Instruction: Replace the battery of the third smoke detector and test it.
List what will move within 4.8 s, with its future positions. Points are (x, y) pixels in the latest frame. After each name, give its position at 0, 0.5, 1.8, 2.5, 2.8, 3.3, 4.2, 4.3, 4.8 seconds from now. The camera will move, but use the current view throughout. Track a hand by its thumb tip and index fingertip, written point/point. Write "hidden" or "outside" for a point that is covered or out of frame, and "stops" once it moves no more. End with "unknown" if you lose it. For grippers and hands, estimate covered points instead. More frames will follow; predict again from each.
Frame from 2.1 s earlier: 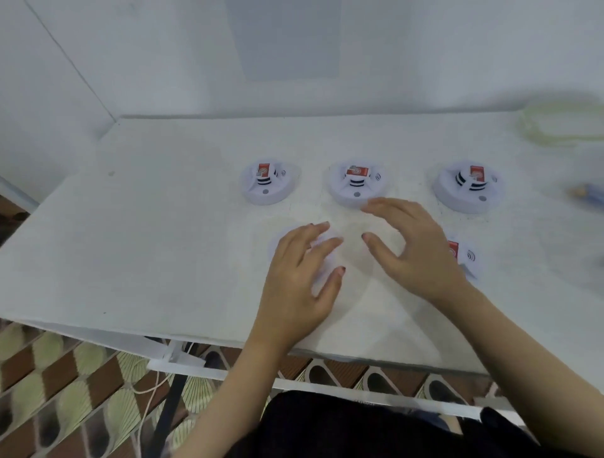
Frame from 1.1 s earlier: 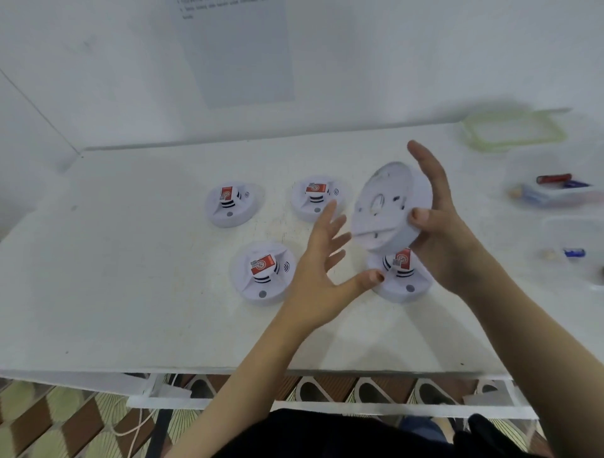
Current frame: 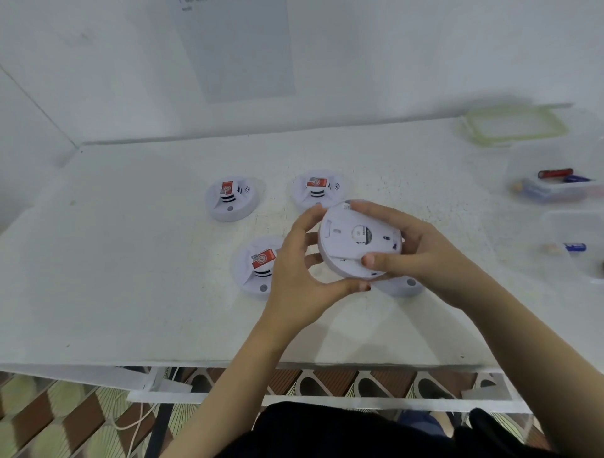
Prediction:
round white smoke detector: (360, 243) (362, 267) (371, 268) (369, 261) (361, 244) (399, 213) (565, 193) (581, 193) outside
white plastic mounting plate: (362, 235) (362, 262) (373, 264) (371, 259) (404, 191) (443, 216) stops
black Eveready battery: hidden hidden hidden hidden (381, 246) (417, 216) (590, 192) (603, 194) outside
black Eveready battery: hidden hidden hidden hidden (370, 247) (399, 222) (521, 211) (532, 211) (565, 208)
left hand: (371, 284)/(328, 209) (360, 308)/(345, 227) (369, 308)/(355, 229) (364, 299)/(352, 225) (364, 285)/(347, 215) (401, 256)/(374, 186) (540, 254)/(513, 173) (552, 252)/(529, 168) (601, 245)/(574, 160)
right hand: (365, 261)/(351, 210) (376, 294)/(343, 242) (377, 289)/(367, 242) (382, 288)/(371, 244) (404, 221)/(403, 184) (441, 193)/(433, 178) (566, 190)/(575, 177) (577, 192)/(592, 177) outside

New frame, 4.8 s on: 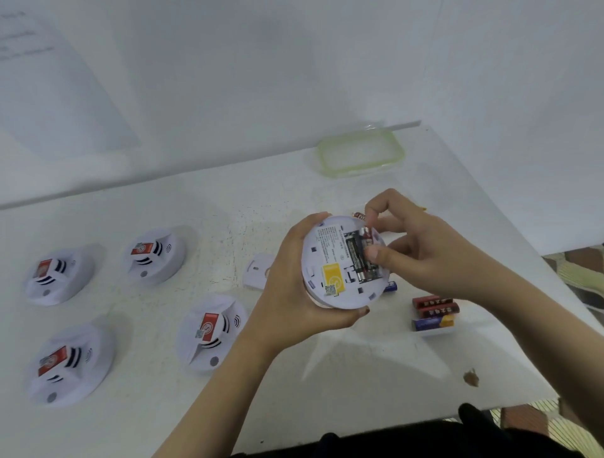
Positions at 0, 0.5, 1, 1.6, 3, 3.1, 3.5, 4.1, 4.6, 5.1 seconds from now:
round white smoke detector: (345, 263) (347, 245) (365, 257) (365, 256) (327, 215) (326, 213) (330, 210) (337, 203) (347, 207) (354, 205)
black Eveready battery: (370, 250) (407, 254) (390, 321) stops
black Eveready battery: (356, 257) (348, 241) (366, 256) (368, 255) (424, 296) stops
black Eveready battery: hidden (375, 213) (375, 213) (375, 213) (375, 213) (375, 213) (372, 200) (376, 155) (387, 169) (390, 174)
left hand: (362, 306)/(329, 219) (369, 289)/(330, 209) (385, 298)/(347, 213) (386, 294)/(346, 216) (358, 245)/(304, 186) (354, 241)/(298, 180) (357, 240)/(313, 183) (357, 233)/(318, 170) (365, 240)/(330, 170) (373, 239)/(338, 167)
right hand: (365, 245)/(367, 227) (404, 247)/(409, 236) (392, 268)/(370, 209) (395, 271)/(373, 230) (374, 198)/(368, 200) (364, 208)/(362, 202) (363, 208)/(351, 207) (359, 177)/(352, 163) (367, 182)/(360, 178) (378, 185)/(366, 188)

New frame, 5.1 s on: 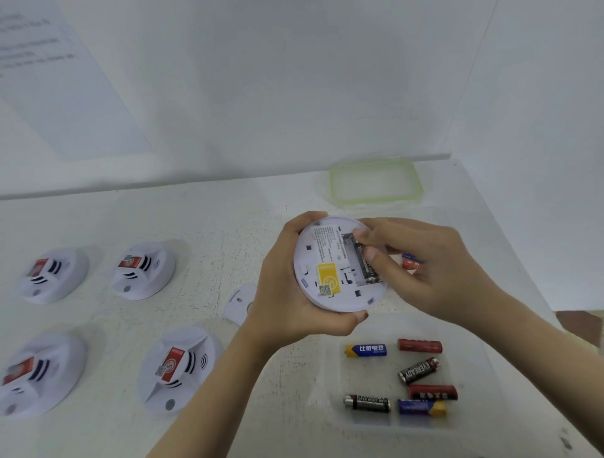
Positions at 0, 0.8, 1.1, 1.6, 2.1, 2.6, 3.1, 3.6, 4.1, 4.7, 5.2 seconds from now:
round white smoke detector: (340, 264) (319, 242) (315, 243) (318, 242) (324, 245) (321, 246) (313, 257) (262, 270) (140, 277) (118, 279) (115, 282)
white plastic mounting plate: (242, 305) (242, 305) (242, 305) (242, 305) (242, 305) (242, 305) (244, 308) (246, 310) (247, 312) (226, 253) (136, 288)
black Eveready battery: (366, 259) (341, 233) (335, 233) (337, 232) (341, 231) (340, 232) (335, 244) (276, 258) (142, 266) (116, 274) hidden
red AA battery: hidden (390, 247) (389, 243) (380, 245) (347, 237) (344, 255) (324, 250) (271, 260) (151, 269) (130, 273) hidden
left hand: (357, 307)/(327, 217) (343, 285)/(304, 208) (341, 285)/(301, 210) (346, 285)/(304, 214) (349, 282)/(306, 207) (344, 291)/(306, 215) (334, 302)/(293, 213) (292, 326)/(239, 220) (163, 325)/(124, 237) (130, 332)/(108, 237) (122, 333)/(100, 233)
right hand: (372, 244)/(360, 243) (396, 261)/(395, 257) (389, 232)/(392, 238) (379, 251)/(379, 250) (353, 243)/(353, 231) (346, 262)/(338, 246) (332, 272)/(329, 196) (277, 288)/(266, 220) (232, 305)/(254, 283) (216, 276)/(225, 243) (133, 318)/(124, 257)

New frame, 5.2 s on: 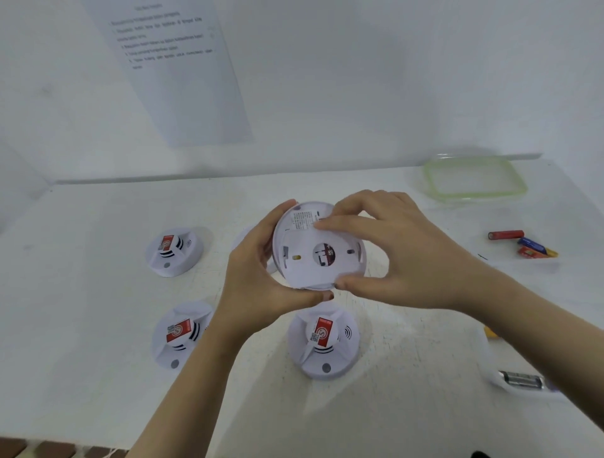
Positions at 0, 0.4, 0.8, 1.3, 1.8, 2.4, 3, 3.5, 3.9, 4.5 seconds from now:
round white smoke detector: (319, 246) (324, 254) (329, 257) (338, 253) (344, 260) (332, 252) (331, 244) (334, 244) (321, 250) (320, 255)
white plastic mounting plate: (323, 255) (326, 251) (329, 256) (336, 252) (343, 257) (340, 249) hidden hidden hidden hidden
left hand: (334, 290)/(297, 204) (334, 301)/(306, 213) (337, 307)/(314, 219) (347, 307)/(320, 210) (361, 315)/(331, 213) (362, 289)/(308, 188) (354, 288)/(306, 208) (350, 288)/(303, 205) (332, 293)/(292, 215) (328, 294)/(298, 220)
right hand: (336, 279)/(318, 226) (340, 271)/(314, 220) (337, 288)/(313, 222) (321, 287)/(305, 223) (330, 291)/(347, 223) (311, 290)/(340, 169) (346, 263)/(347, 192) (333, 284)/(344, 198) (324, 290)/(332, 207) (321, 291)/(332, 217)

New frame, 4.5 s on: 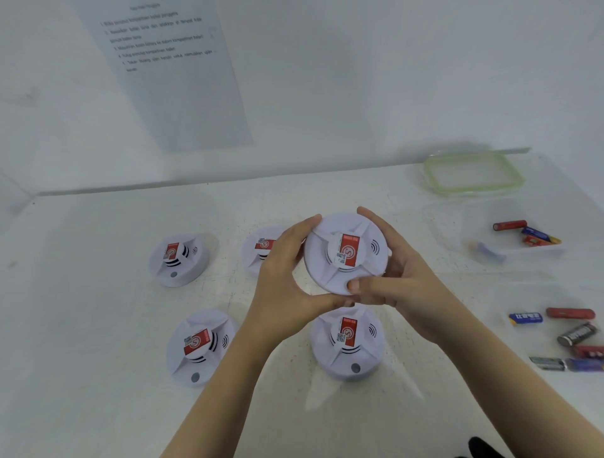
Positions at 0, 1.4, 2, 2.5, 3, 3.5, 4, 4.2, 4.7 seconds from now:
round white smoke detector: (345, 253) (343, 246) (347, 248) (347, 248) (347, 248) (347, 248) (347, 247) (349, 248) (369, 238)
left hand: (357, 292)/(320, 220) (352, 290)/(330, 232) (344, 287)/(330, 234) (344, 288)/(331, 235) (344, 289)/(330, 235) (344, 289)/(329, 235) (347, 288)/(327, 238) (349, 290)/(328, 239) (372, 271)/(362, 235)
right hand: (350, 290)/(354, 214) (360, 263)/(362, 231) (366, 264)/(365, 232) (367, 263)/(366, 232) (367, 268)/(365, 236) (367, 269)/(366, 234) (370, 269)/(367, 236) (372, 270)/(370, 240) (390, 252)/(393, 231)

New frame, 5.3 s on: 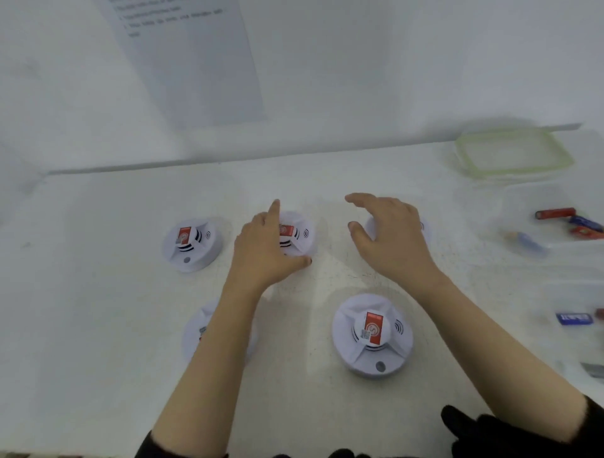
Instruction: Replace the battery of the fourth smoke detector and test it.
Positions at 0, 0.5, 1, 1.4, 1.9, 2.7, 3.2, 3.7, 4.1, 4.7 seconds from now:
round white smoke detector: (288, 237) (321, 208) (340, 225) (338, 237) (335, 235) (252, 226) (309, 225) (412, 222) (517, 230) (588, 238)
white plastic mounting plate: hidden (331, 199) (346, 219) (340, 232) (338, 229) (337, 256) (339, 276) stops
blue and yellow battery: hidden hidden hidden hidden hidden (275, 218) (334, 218) (440, 214) (538, 227) outside
left hand: (311, 256)/(277, 198) (327, 222)/(321, 198) (340, 261)/(319, 192) (347, 284)/(322, 205) (341, 280)/(321, 203) (291, 256)/(236, 200) (345, 266)/(285, 195) (431, 277)/(387, 197) (512, 278)/(506, 188) (590, 293)/(567, 193)
right hand: (351, 222)/(346, 199) (336, 237)/(350, 166) (342, 244)/(345, 189) (337, 266)/(324, 204) (341, 263)/(325, 199) (342, 276)/(331, 235) (357, 211)/(331, 188) (446, 212)/(435, 191) (521, 230)/(546, 202) outside

